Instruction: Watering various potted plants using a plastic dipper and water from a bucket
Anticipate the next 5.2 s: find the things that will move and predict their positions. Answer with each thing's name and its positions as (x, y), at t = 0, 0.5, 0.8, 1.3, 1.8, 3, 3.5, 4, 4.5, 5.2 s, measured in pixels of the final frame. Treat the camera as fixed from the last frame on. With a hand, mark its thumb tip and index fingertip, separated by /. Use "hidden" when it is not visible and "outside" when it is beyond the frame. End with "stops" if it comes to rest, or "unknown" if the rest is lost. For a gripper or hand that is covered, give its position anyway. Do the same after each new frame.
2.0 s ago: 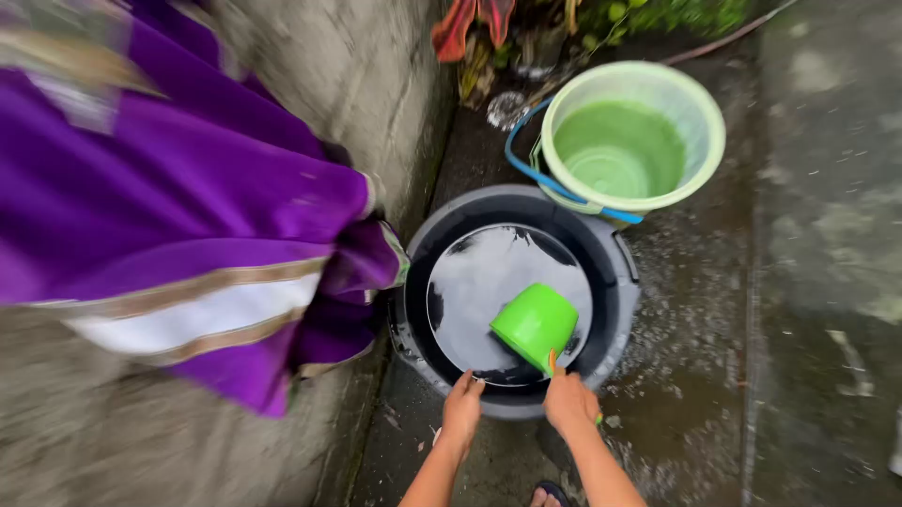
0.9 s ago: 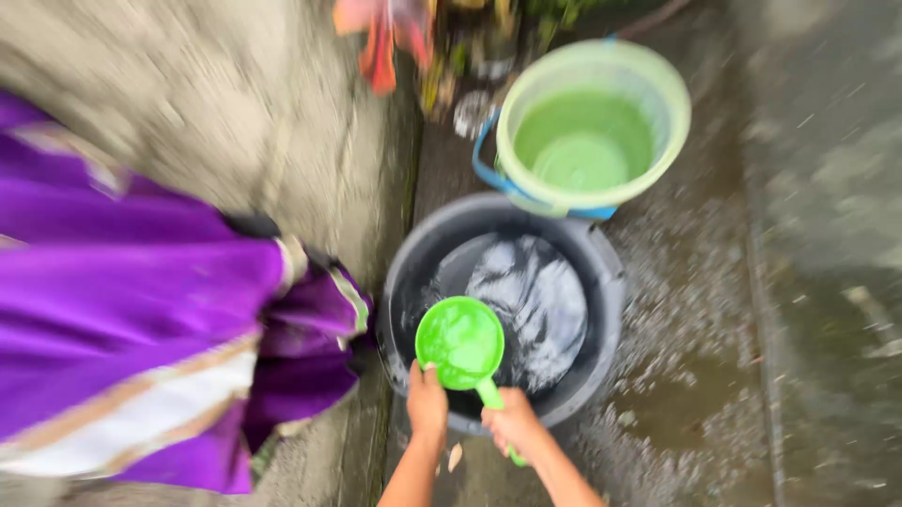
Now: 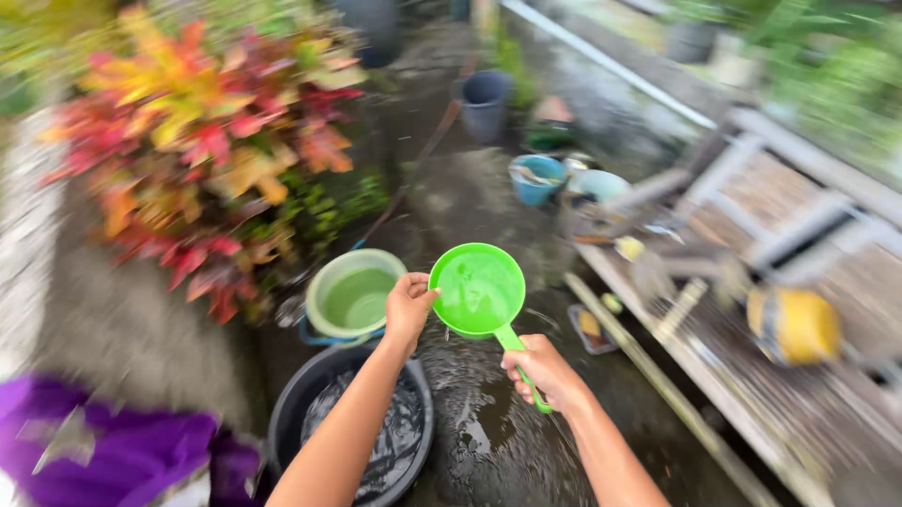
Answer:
green plastic dipper: (478, 293) (676, 441) outside outside hidden hidden hidden hidden hidden hidden
left hand: (439, 292)/(429, 279) (634, 391)/(653, 372) outside outside unknown
right hand: (501, 366)/(507, 364) outside outside outside unknown

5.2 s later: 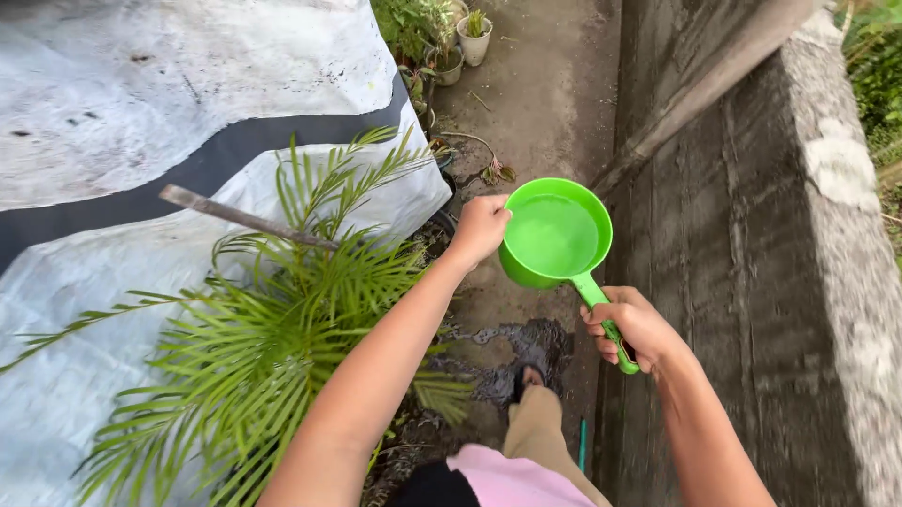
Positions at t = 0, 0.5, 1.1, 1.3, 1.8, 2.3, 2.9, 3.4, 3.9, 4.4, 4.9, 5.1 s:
green plastic dipper: (555, 235) (572, 111) (539, 21) outside outside outside outside outside outside outside outside outside
left hand: (510, 213)/(522, 199) (527, 106)/(534, 97) (499, 21)/(510, 13) outside outside outside outside outside outside outside outside outside
right hand: (584, 320)/(583, 317) (611, 168)/(606, 165) (565, 63)/(566, 60) (547, 23)/(543, 24) outside outside outside outside outside outside outside outside

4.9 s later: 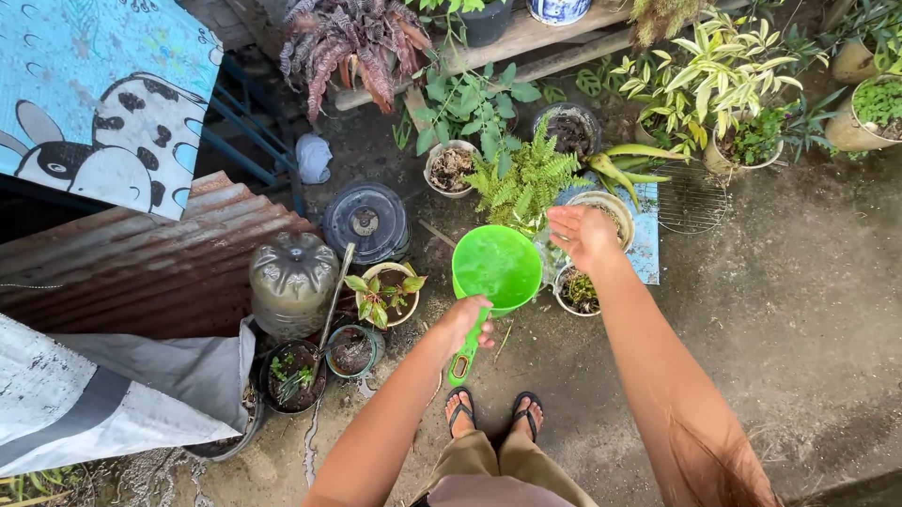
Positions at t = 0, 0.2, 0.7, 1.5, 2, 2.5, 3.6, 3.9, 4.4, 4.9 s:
green plastic dipper: (496, 270) (494, 267) (498, 259) (497, 246) (492, 244) (495, 245) (569, 285) (606, 285) (641, 247) (630, 161)
left hand: (489, 301)/(489, 313) (487, 298)/(485, 309) (488, 288)/(491, 300) (490, 275)/(495, 283) (495, 275)/(497, 280) (497, 271)/(501, 278) (561, 303)/(574, 327) (598, 297)/(605, 338) (583, 240)/(589, 257) (547, 138)/(554, 150)
right hand: (575, 211)/(555, 209) (568, 212)/(550, 210) (550, 227)/(544, 239) (554, 219)/(546, 226) (505, 222)/(493, 239) (516, 206)/(497, 218) (557, 306)/(569, 334) (588, 306)/(597, 334) (628, 270)/(623, 277) (621, 197)/(620, 195)

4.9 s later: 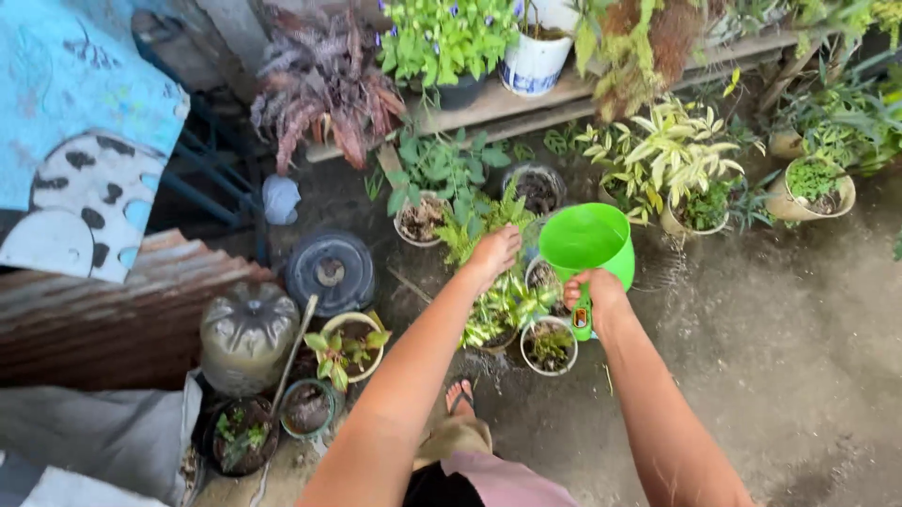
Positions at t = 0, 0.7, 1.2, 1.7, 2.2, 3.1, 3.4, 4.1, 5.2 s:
green plastic dipper: (586, 246) (607, 183) (603, 166) (598, 158) (605, 156) (620, 163) (618, 157) (634, 140) (637, 127)
left hand: (508, 220)/(516, 227) (548, 165)/(556, 168) (528, 152)/(523, 153) (555, 141)/(554, 146) (566, 146)/(561, 154) (521, 156)/(506, 154) (517, 164)/(502, 163) (513, 170)/(499, 172) (520, 187)/(510, 184)
right hand: (577, 280)/(577, 278) (599, 217)/(588, 221) (592, 202)/(582, 211) (586, 197)/(575, 205) (590, 197)/(579, 205) (601, 206)/(592, 213) (600, 200)/(592, 208) (613, 189)/(609, 193) (613, 184)/(610, 193)

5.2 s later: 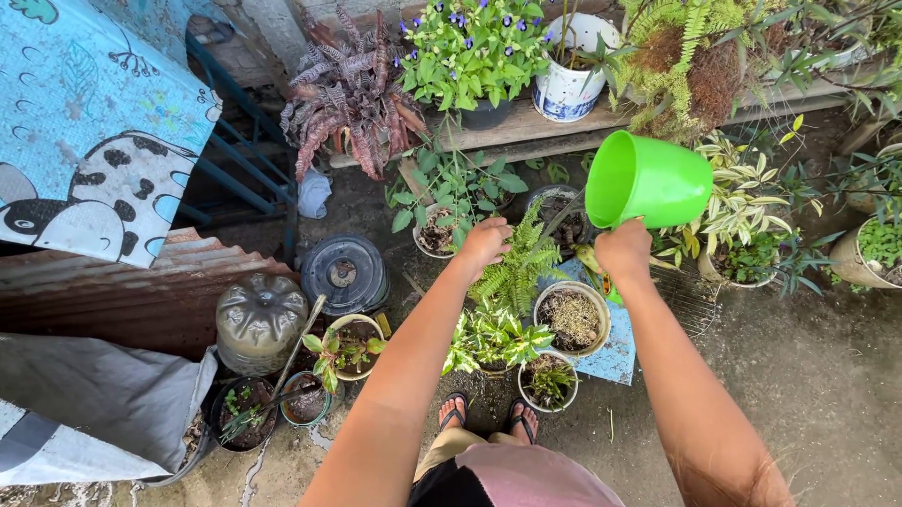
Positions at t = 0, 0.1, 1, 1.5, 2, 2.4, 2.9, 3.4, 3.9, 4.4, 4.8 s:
green plastic dipper: (647, 183) (641, 184) (641, 153) (607, 174) (416, 285) (142, 496) outside outside outside outside outside
left hand: (509, 230)/(503, 223) (513, 229)/(506, 222) (515, 227)/(506, 219) (504, 240)/(496, 232) (359, 326)/(357, 314) outside outside outside outside outside outside
right hand: (611, 240)/(609, 247) (605, 242)/(605, 249) (609, 228)/(628, 220) (586, 253)/(599, 236) (435, 333)/(430, 331) outside outside outside outside outside outside

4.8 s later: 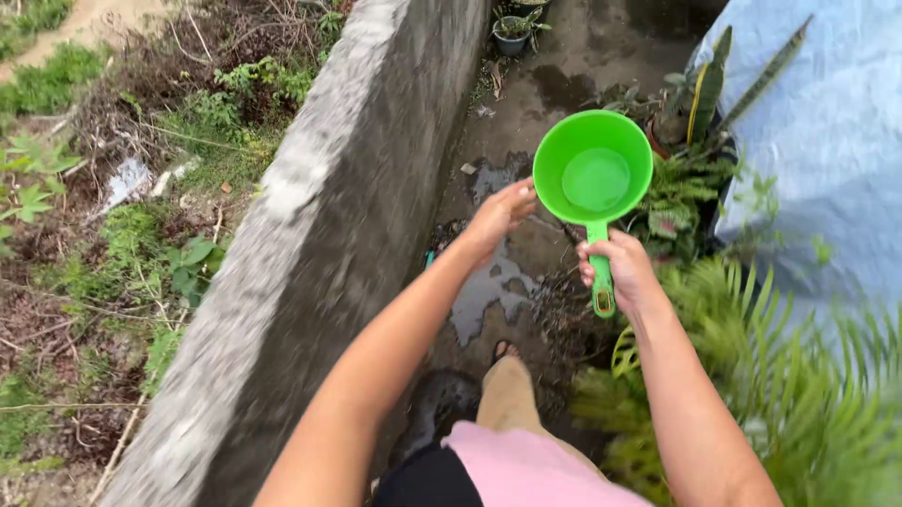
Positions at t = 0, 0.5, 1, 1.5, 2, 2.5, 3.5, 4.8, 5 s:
green plastic dipper: (593, 170) (623, 3) outside outside outside outside outside outside outside
left hand: (529, 190)/(536, 179) (565, 24)/(570, 21) outside outside outside outside outside outside outside
right hand: (583, 248)/(584, 240) (612, 70)/(611, 71) outside outside outside outside outside outside outside

